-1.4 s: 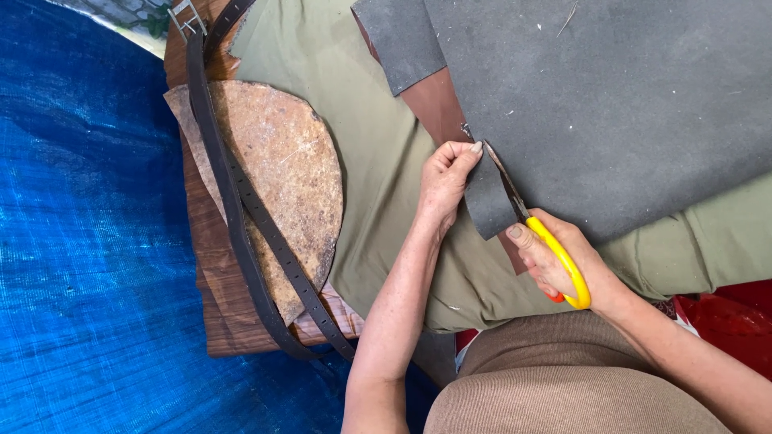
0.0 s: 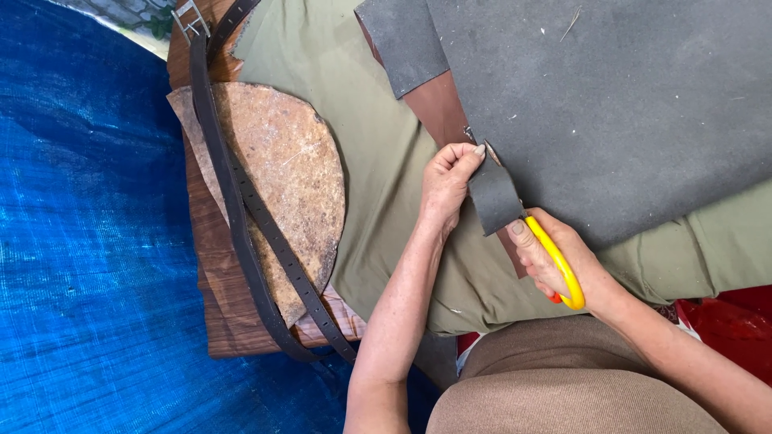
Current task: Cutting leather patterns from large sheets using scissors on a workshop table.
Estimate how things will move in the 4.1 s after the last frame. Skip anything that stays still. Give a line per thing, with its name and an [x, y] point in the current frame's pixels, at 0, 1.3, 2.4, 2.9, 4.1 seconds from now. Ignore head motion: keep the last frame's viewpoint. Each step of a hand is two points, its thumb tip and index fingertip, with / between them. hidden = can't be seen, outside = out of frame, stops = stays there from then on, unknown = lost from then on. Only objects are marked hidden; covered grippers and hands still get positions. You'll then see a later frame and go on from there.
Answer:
scissors with yellow and red handles: [528, 218] [525, 211] [523, 209] [521, 210] [517, 202]
short dark gray leather strip: [493, 197] [493, 192] [491, 203] [477, 219] [479, 220]
left hand: [483, 149]/[479, 154] [480, 153]/[477, 157] [489, 180]/[477, 156] [477, 145]/[476, 149] [480, 146]/[477, 149]
right hand: [509, 221]/[505, 233] [507, 212]/[501, 227] [504, 216]/[503, 227] [505, 212]/[502, 225] [502, 205]/[500, 220]

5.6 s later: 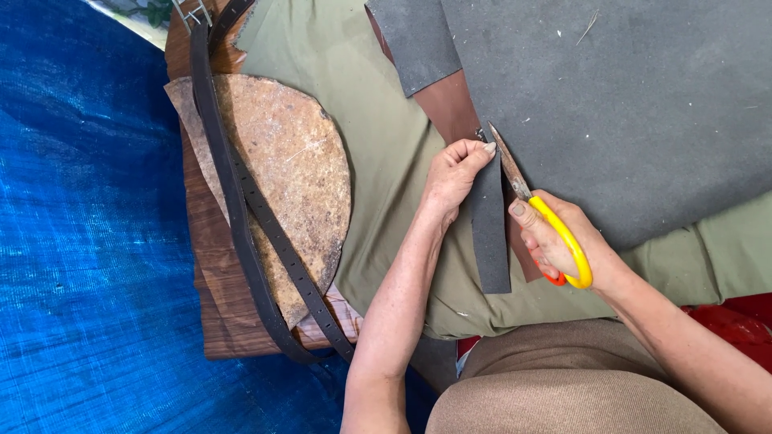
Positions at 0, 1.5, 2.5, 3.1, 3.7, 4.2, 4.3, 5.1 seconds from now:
scissors with yellow and red handles: [528, 198] [524, 187] [518, 182] [517, 179] [515, 174] [514, 172] [513, 172] [511, 166]
right hand: [512, 201]/[511, 220] [507, 190]/[508, 211] [504, 182]/[503, 204] [502, 177]/[501, 200] [499, 175]/[502, 200] [497, 171]/[500, 197] stops

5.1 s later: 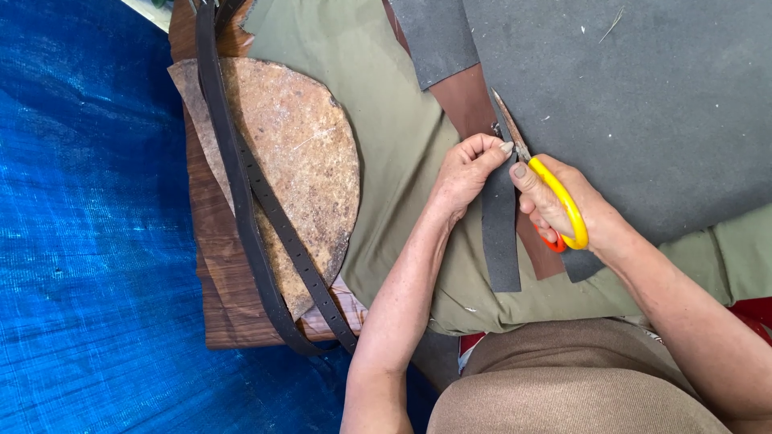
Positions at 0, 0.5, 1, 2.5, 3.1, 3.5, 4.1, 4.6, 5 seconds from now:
scissors with yellow and red handles: [528, 160] [528, 157] [527, 152] [522, 144] [521, 139] [520, 137] [518, 136] [517, 133] [518, 128]
right hand: [512, 162]/[517, 190] [510, 154]/[515, 185] [510, 146]/[514, 181] [508, 144]/[514, 175] [507, 132]/[511, 169] [506, 134]/[512, 166] [504, 131]/[509, 164] [500, 128]/[509, 164] [504, 120]/[505, 155]

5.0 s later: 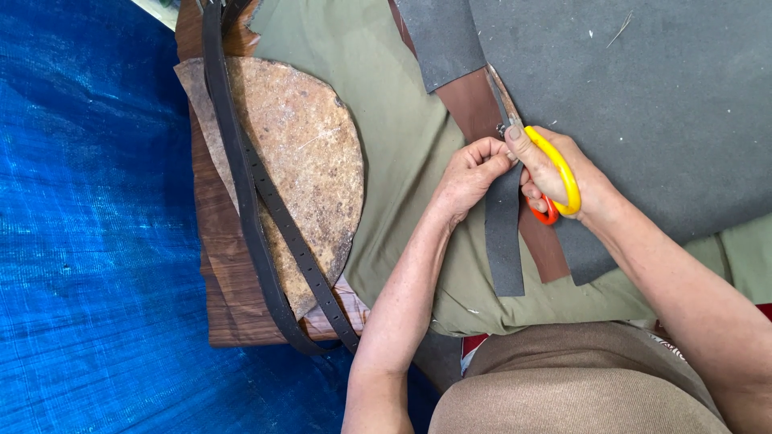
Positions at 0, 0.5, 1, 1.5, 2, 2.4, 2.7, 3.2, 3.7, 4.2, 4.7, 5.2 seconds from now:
scissors with yellow and red handles: [523, 130] [521, 127] [521, 127] [522, 129] [520, 123] [520, 125] [518, 121] [519, 123] [520, 121] [520, 122] [526, 117] [532, 114]
left hand: [512, 158]/[512, 158] [512, 157]/[511, 158] [512, 159]/[512, 157] [513, 158]/[512, 158] [511, 158]/[511, 158] [513, 158]/[513, 157] [512, 159]/[512, 157] [514, 160]/[514, 159] [513, 161]/[513, 160] [515, 164]/[514, 162] [518, 167]/[518, 165] [540, 199]/[538, 200]
right hand: [510, 122]/[511, 157] [508, 121]/[509, 154] [505, 122]/[510, 153] [503, 125]/[512, 157] [509, 116]/[509, 147] [505, 119]/[512, 151] [506, 117]/[509, 147] [505, 119]/[512, 150] [506, 112]/[508, 144] [504, 122]/[513, 150] [513, 104]/[511, 141] [526, 112]/[513, 132]

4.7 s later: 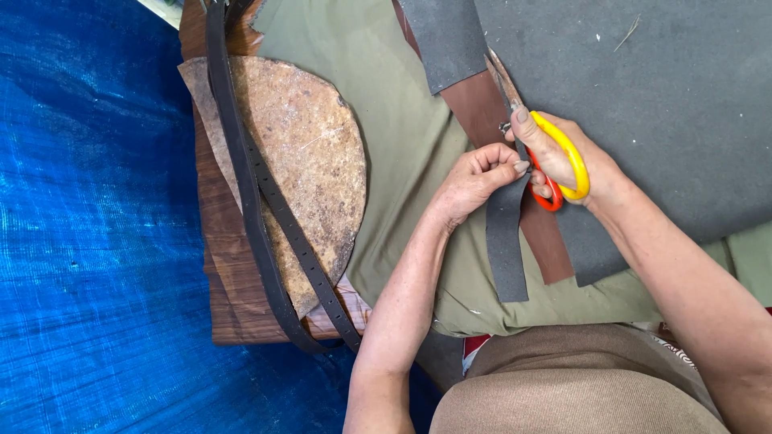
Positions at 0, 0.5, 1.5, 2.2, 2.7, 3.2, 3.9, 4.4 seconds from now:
scissors with yellow and red handles: [528, 117] [535, 114] [729, 178] [721, 177] [714, 176] [708, 174] [709, 169] [568, 145]
short dark gray leather strip: [503, 233] [503, 239] [282, 263] [282, 215] [301, 196] stops
large gray leather sheet: [654, 106] [654, 106] [654, 106] [654, 106] [654, 106] [675, 88] [691, 75] [675, 72]
left hand: [520, 167]/[520, 165] [543, 199]/[540, 200] [240, 209]/[241, 210] [257, 156]/[261, 156] [478, 125]/[478, 130] [488, 72]/[495, 81] [522, 78]/[506, 64] [519, 90]/[503, 74]
right hand: [516, 104]/[513, 141] [529, 112]/[516, 132] outside/[671, 185] [752, 186]/[671, 180] [741, 185]/[665, 179] [734, 182]/[661, 180] [755, 173]/[657, 177] [599, 126]/[539, 156]

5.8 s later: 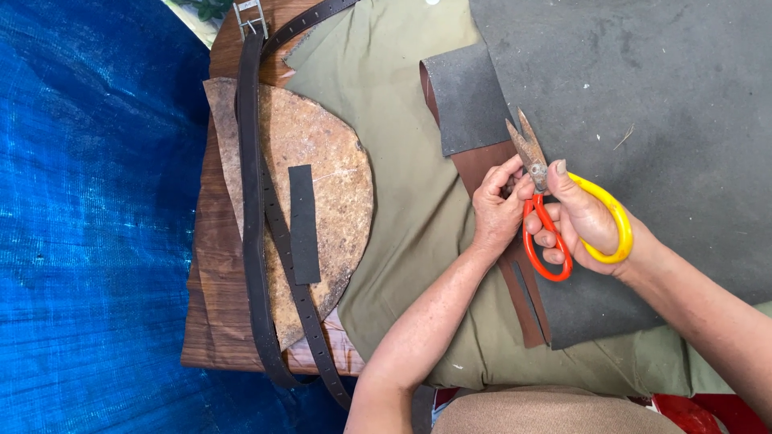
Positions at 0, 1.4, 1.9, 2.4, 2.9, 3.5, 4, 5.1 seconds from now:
scissors with yellow and red handles: [543, 184] [544, 182] [545, 181] [611, 168] [709, 239] [753, 271] outside outside
large gray leather sheet: [657, 163] [650, 164] [648, 164] [646, 167] [662, 187] [688, 199] [709, 230] [704, 269]
left hand: [530, 177]/[521, 155] [527, 177]/[522, 157] [528, 177]/[522, 157] [536, 176]/[523, 150] [522, 164]/[515, 154] [517, 153]/[510, 160] [536, 272]/[534, 278] [584, 353]/[572, 359]
right hand: [558, 157]/[526, 194] [550, 165]/[531, 196] [546, 169]/[532, 199] [626, 167]/[579, 177] [702, 246]/[668, 236] [750, 281]/[713, 258] outside/[732, 283] [746, 369]/[749, 345]

